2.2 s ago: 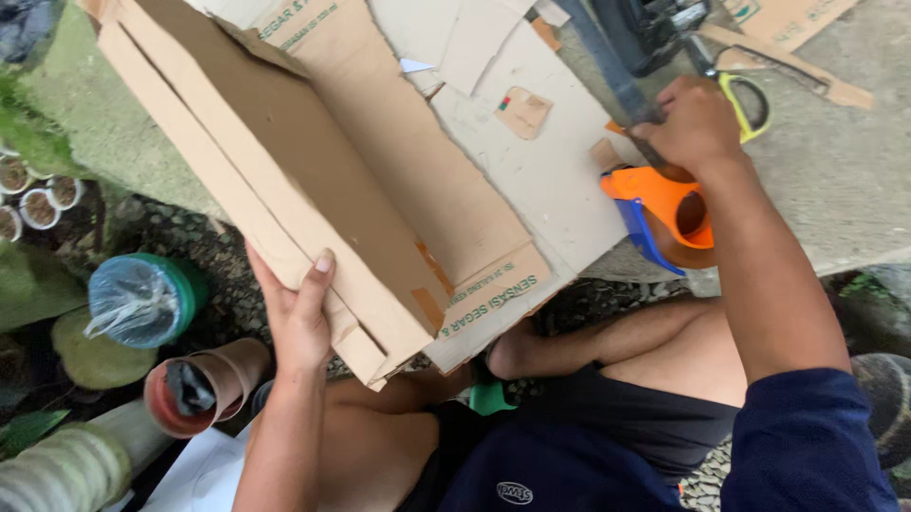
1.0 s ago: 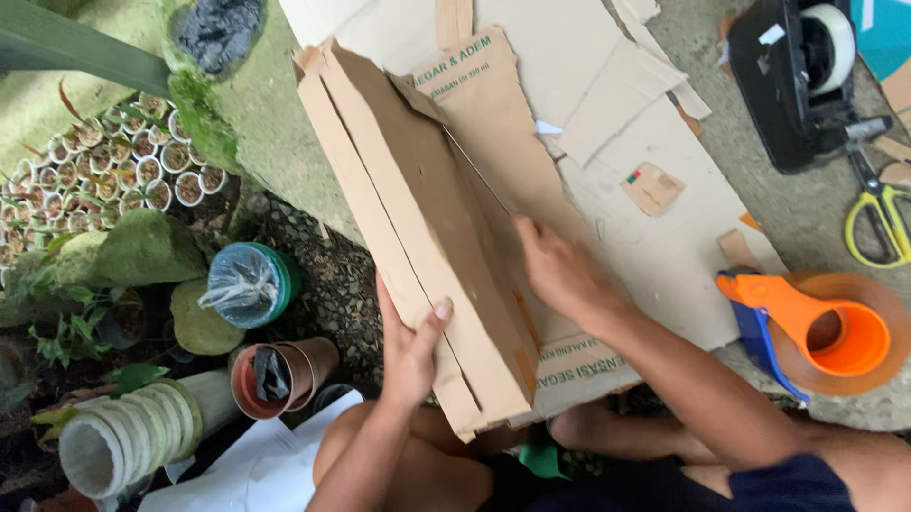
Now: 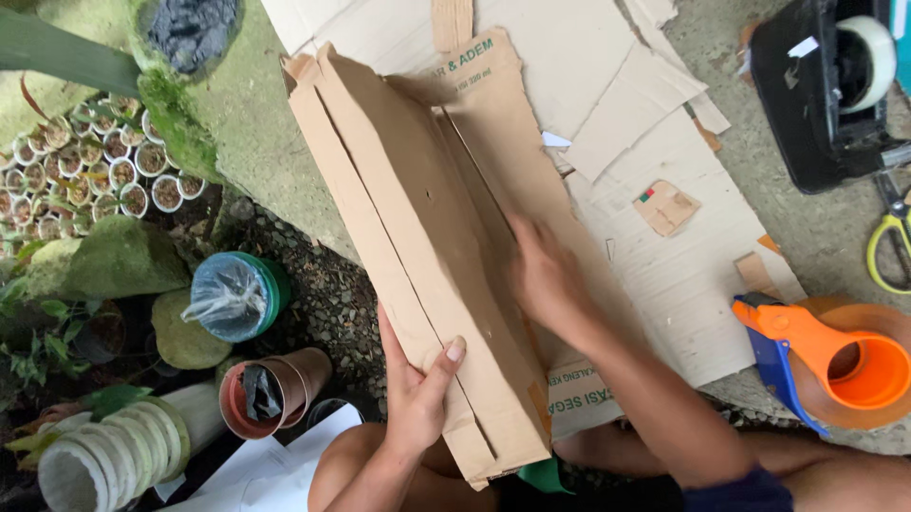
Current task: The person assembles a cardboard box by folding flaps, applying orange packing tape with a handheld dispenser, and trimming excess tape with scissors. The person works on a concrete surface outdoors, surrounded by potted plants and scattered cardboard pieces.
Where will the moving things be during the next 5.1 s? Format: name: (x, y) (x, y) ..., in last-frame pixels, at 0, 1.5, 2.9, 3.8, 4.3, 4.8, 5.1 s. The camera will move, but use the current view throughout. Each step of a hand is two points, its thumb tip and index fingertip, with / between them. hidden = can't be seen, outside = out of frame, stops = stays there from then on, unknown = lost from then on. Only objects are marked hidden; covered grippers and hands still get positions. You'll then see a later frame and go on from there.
brown cardboard box: (434, 263) (431, 261) (460, 292) (472, 308) (477, 326) (484, 324) (484, 333)
long metal ruler: (481, 171) (461, 182) (561, 416) (554, 428) (556, 431) (595, 484) (586, 477)
left hand: (454, 347)/(389, 293) (455, 348)/(388, 290) (445, 361)/(379, 303) (447, 365)/(378, 306) stops
right hand: (521, 259)/(514, 214) (496, 241)/(489, 186) (596, 505)/(598, 435) (591, 503)/(583, 434) (592, 501)/(590, 433) outside/(633, 493) outside/(623, 493)

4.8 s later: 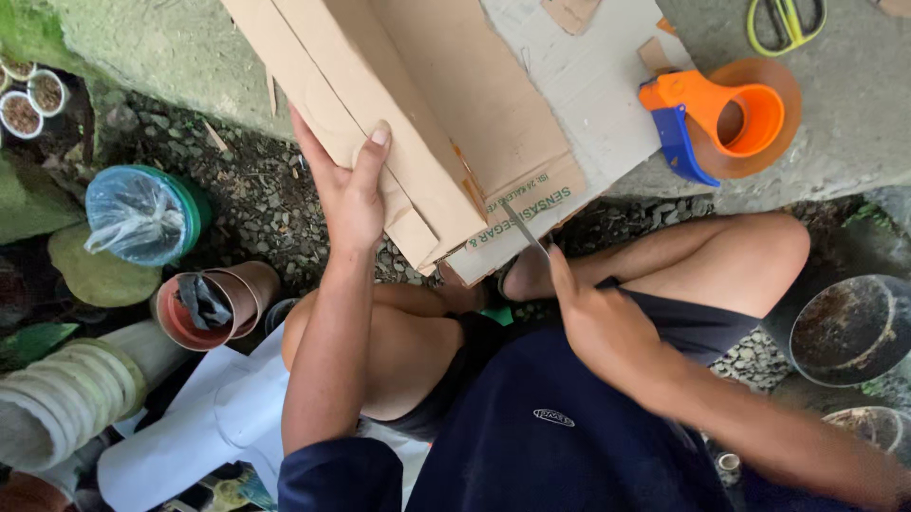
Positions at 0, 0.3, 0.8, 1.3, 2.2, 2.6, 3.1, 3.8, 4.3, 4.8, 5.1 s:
brown cardboard box: (406, 100) (407, 110) (401, 98) (408, 99) (414, 106) (436, 145) (448, 183) (449, 177) (445, 175) stops
long metal ruler: (530, 235) (524, 247) outside outside outside stops
yellow-handled scissors: (783, 17) (783, 17) (783, 17) (783, 17) outside (603, 301) (543, 283) (533, 273) (530, 271) (524, 263) (522, 259)
left hand: (380, 135)/(297, 96) (380, 138)/(298, 97) (385, 126)/(297, 84) (378, 126)/(299, 87) (383, 123)/(295, 83) (384, 130)/(318, 96) (373, 149)/(373, 155) (373, 144)/(344, 130) (376, 144)/(338, 121) stops
right hand: (580, 308)/(564, 247) (573, 316)/(559, 263) (869, 53)/(875, 18) outside (821, 33)/outside (611, 347)/(598, 313) (543, 308)/(545, 300) (526, 285)/(532, 294) (523, 283)/(530, 295) (515, 271)/(522, 283) (510, 266)/(518, 280)

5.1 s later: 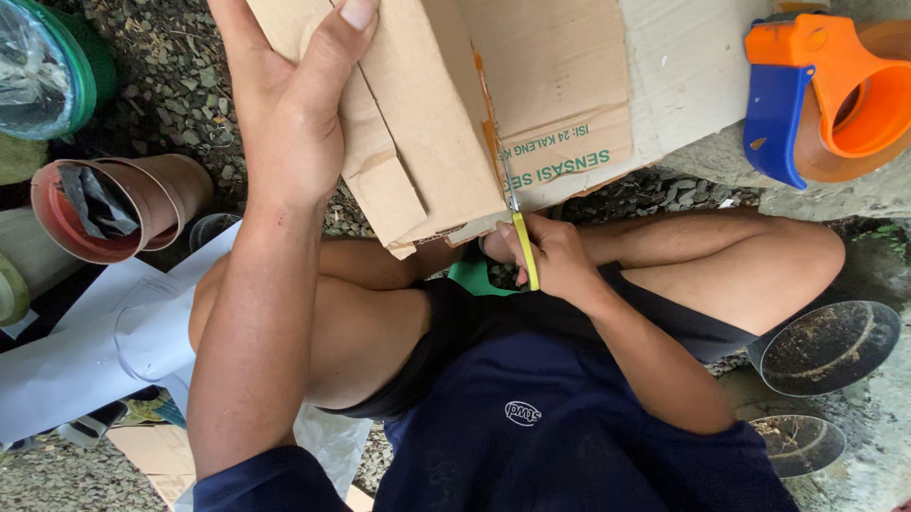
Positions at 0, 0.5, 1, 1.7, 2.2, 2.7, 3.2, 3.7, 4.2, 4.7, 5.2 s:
brown cardboard box: (453, 88) (443, 55) outside outside outside outside outside outside outside outside outside
yellow-handled scissors: (520, 223) (556, 269) outside outside stops
left hand: (356, 14)/outside (357, 6)/outside (353, 2)/outside outside (279, 31)/outside (470, 15)/(497, 97) outside outside outside outside outside
right hand: (503, 227)/(507, 244) (558, 300)/(575, 289) outside outside outside outside outside outside outside outside outside

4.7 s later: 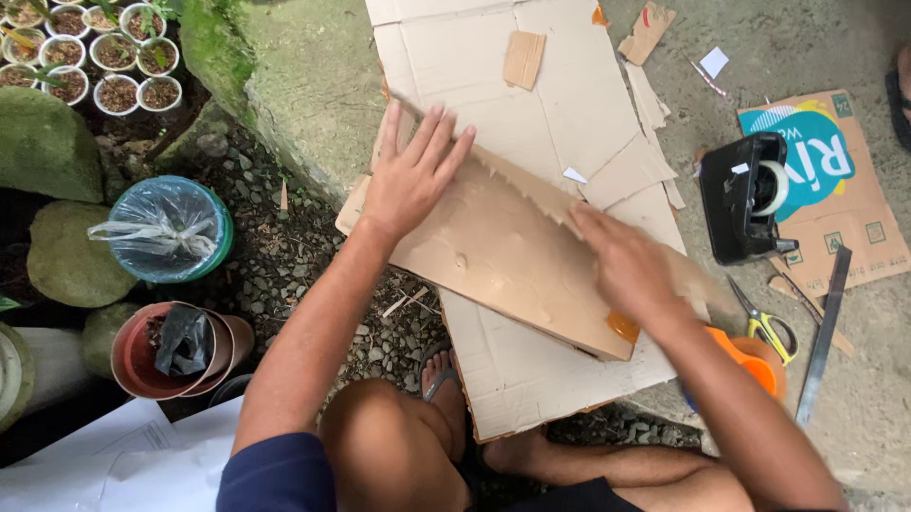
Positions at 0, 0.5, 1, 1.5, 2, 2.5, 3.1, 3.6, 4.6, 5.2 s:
brown cardboard box: (512, 242) (504, 230) (510, 228) (515, 243) (503, 245) (560, 215) (658, 223) (656, 243) (612, 284) (540, 255)
left hand: (446, 165)/(470, 124) (389, 145)/(379, 143) (312, 135)/(326, 136) (529, 207)/(515, 156) (523, 331)/(503, 329) (565, 342)/(486, 294) (579, 373)/(507, 295) (596, 342)/(533, 252) (591, 408)/(527, 284) (490, 352)/(521, 326)
right hand: (608, 255)/(574, 208) (579, 242)/(568, 207) (551, 265)/(544, 232) (551, 263)/(608, 208) (558, 272)/(612, 233) (604, 349)/(665, 288) (602, 371)/(636, 317) (644, 355)/(636, 316) (642, 318)/(625, 275) outside/(788, 455)

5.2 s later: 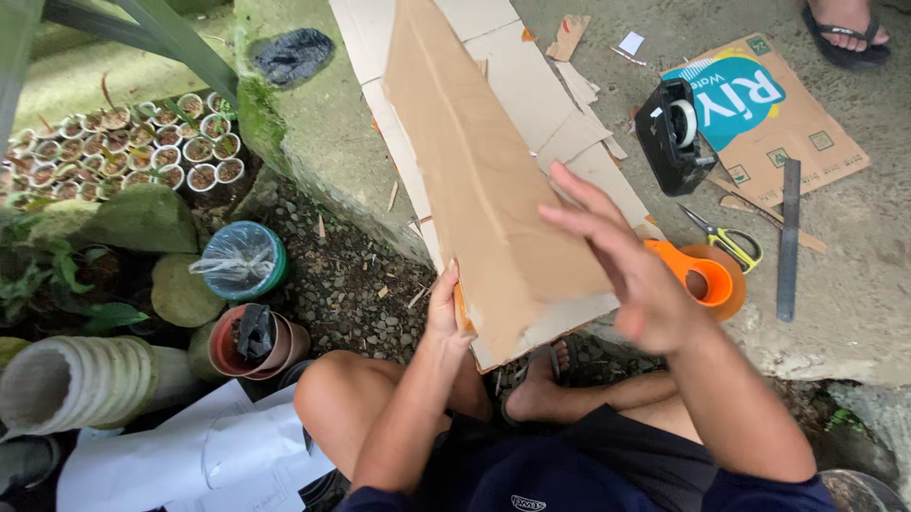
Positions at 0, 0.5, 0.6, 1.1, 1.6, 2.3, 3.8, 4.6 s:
brown cardboard box: (477, 185) (481, 187) (485, 181) (485, 170) (501, 176) (479, 161) (470, 221) (472, 386)
left hand: (455, 263)/(481, 246) (458, 262)/(493, 239) (458, 261)/(495, 241) (463, 257)/(495, 242) (479, 261)/(507, 250) (474, 242)/(467, 224) (473, 312)/(438, 265) (464, 428)/(499, 405)
right hand: (560, 313)/(551, 194) (506, 279)/(548, 186) (514, 270)/(555, 184) (520, 304)/(545, 264) (645, 307)/(633, 246) (571, 262)/(602, 215) (571, 337)/(596, 302) (530, 431)/(510, 372)

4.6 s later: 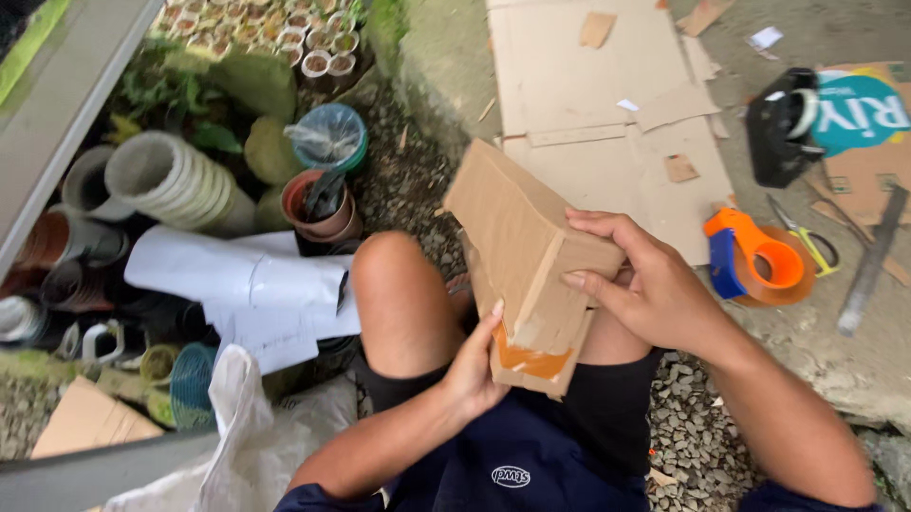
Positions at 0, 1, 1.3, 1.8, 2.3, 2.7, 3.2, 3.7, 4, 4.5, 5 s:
brown cardboard box: (524, 256) (514, 300) (522, 304) (529, 299) (534, 300) (533, 304) (535, 300) (541, 295) (542, 295) (542, 277) (546, 288)
left hand: (496, 307)/(531, 307) (477, 316)/(460, 261) (522, 302)/(516, 249) (526, 303)/(517, 250) (524, 304)/(513, 256) (524, 308)/(516, 258) (531, 302)/(523, 251) (524, 293)/(525, 244) (527, 293)/(528, 244) (502, 282)/(514, 234) (525, 287)/(545, 273)
right hand: (578, 280)/(578, 224) (525, 305)/(544, 260) (538, 300)/(555, 264) (546, 286)/(559, 253) (582, 343)/(583, 283) (600, 367)/(571, 312) (561, 340)/(585, 293) (555, 325)/(596, 279) (557, 326)/(584, 284) (598, 324)/(613, 272) (714, 247)/(786, 239)

